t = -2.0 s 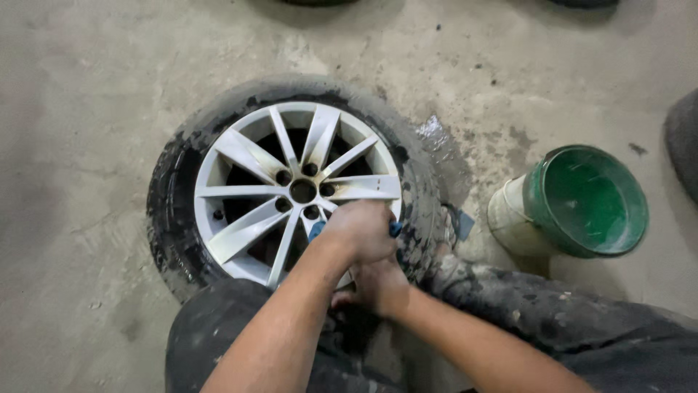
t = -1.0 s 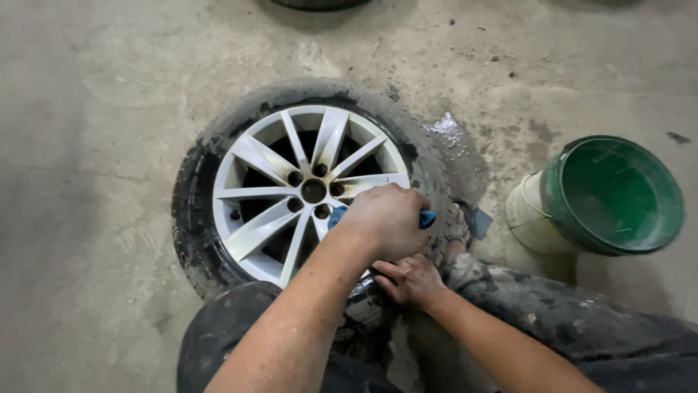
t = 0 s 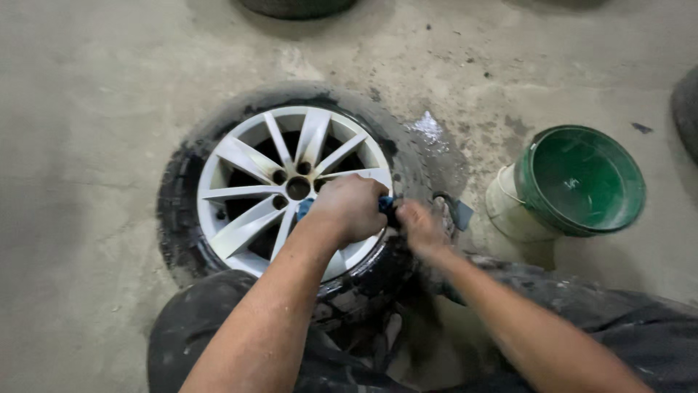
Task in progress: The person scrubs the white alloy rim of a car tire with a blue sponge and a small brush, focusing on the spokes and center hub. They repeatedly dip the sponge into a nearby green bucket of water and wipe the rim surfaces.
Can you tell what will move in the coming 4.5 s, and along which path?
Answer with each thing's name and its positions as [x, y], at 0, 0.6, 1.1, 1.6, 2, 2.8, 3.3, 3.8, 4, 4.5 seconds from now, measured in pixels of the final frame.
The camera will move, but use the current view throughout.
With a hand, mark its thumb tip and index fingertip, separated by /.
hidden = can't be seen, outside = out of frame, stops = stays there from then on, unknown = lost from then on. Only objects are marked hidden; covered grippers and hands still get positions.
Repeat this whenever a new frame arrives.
blue sponge cloth: [305, 209] [348, 221] [326, 219] [329, 206] [331, 202] [318, 203] [324, 203] [315, 203] [317, 197] [317, 194]
left hand: [379, 219]/[379, 208] [409, 229]/[408, 227] [394, 232]/[390, 221] [397, 225]/[395, 215] [403, 217]/[395, 208] [390, 225]/[390, 207] [396, 227]/[396, 207] [388, 227]/[388, 201] [391, 222]/[386, 206] [394, 216]/[389, 199]
right hand: [400, 210]/[397, 206] [388, 273]/[385, 248] [381, 269]/[383, 237] [385, 273]/[392, 237] [388, 275]/[396, 242] [376, 267]/[386, 230] [387, 259]/[390, 235] [400, 251]/[392, 243] [395, 250]/[390, 244] [401, 248]/[412, 218]

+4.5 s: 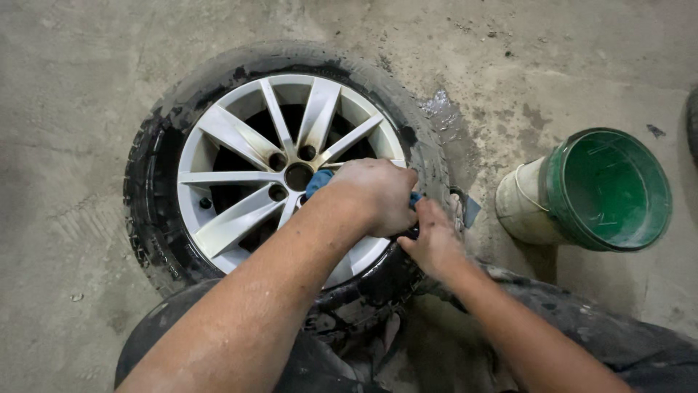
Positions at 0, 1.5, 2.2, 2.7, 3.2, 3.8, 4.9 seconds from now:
blue sponge cloth: [320, 182] [295, 165] [348, 104] [288, 180] [252, 189] [281, 188] [293, 183]
left hand: [408, 216]/[401, 194] [388, 181]/[377, 162] [362, 119]/[345, 88] [378, 209]/[370, 192] [342, 211]/[331, 194] [367, 218]/[361, 201] [375, 211]/[369, 198]
right hand: [399, 239]/[414, 208] [401, 227]/[396, 217] [400, 226]/[394, 218] [397, 227]/[394, 217] [384, 218]/[385, 214] [388, 223]/[387, 221] [416, 226]/[417, 219]

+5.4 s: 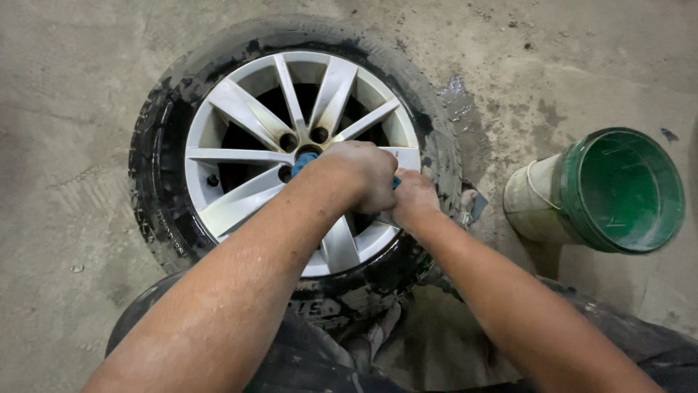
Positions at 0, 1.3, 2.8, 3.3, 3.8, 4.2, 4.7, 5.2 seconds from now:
blue sponge cloth: [304, 163] [309, 168] [311, 163] [314, 164] [308, 153] [308, 149] [309, 163] [302, 168]
small black scrubbing block: hidden [414, 191] hidden [446, 172] hidden hidden hidden [391, 170]
left hand: [383, 197]/[377, 186] [389, 208]/[384, 191] [393, 204]/[389, 185] [388, 201]/[391, 190] [400, 185]/[396, 171] [401, 179]/[395, 165] [394, 199]/[392, 175] [378, 205]/[378, 187]
right hand: [385, 194]/[391, 182] [419, 223]/[404, 214] [420, 212]/[414, 213] [438, 181]/[446, 164] [397, 187]/[394, 153] [402, 188]/[404, 175] [394, 184]/[390, 162] [382, 181]/[385, 166]

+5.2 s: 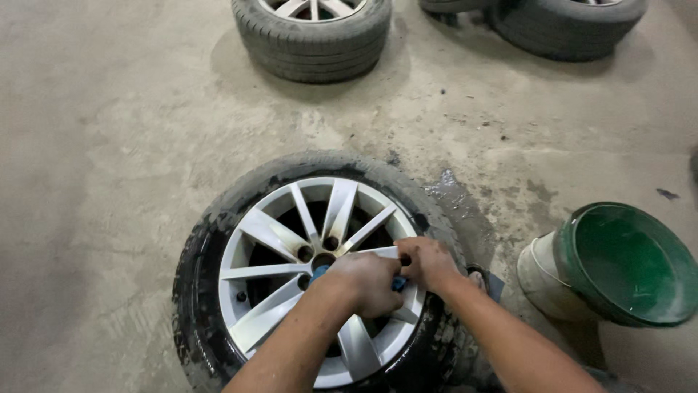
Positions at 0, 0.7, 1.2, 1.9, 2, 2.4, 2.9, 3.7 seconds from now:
blue sponge cloth: [320, 273] [322, 265] [311, 256] [325, 263] [321, 261] [322, 261] [323, 253] [398, 390]
small black scrubbing block: [405, 260] [421, 249] [414, 263] [434, 256] [437, 255] [436, 257] [434, 259] [529, 279]
left hand: [393, 301]/[391, 282] [401, 290]/[396, 270] [400, 279]/[385, 264] [410, 293]/[402, 278] [406, 285]/[398, 271] [412, 285]/[403, 266] [402, 293]/[401, 272] outside
right hand: [398, 273]/[398, 257] [417, 264]/[415, 249] [404, 275]/[411, 260] [420, 278]/[406, 255] [441, 274]/[439, 258] [438, 270]/[437, 257] [428, 273]/[436, 256] [510, 277]/[535, 278]

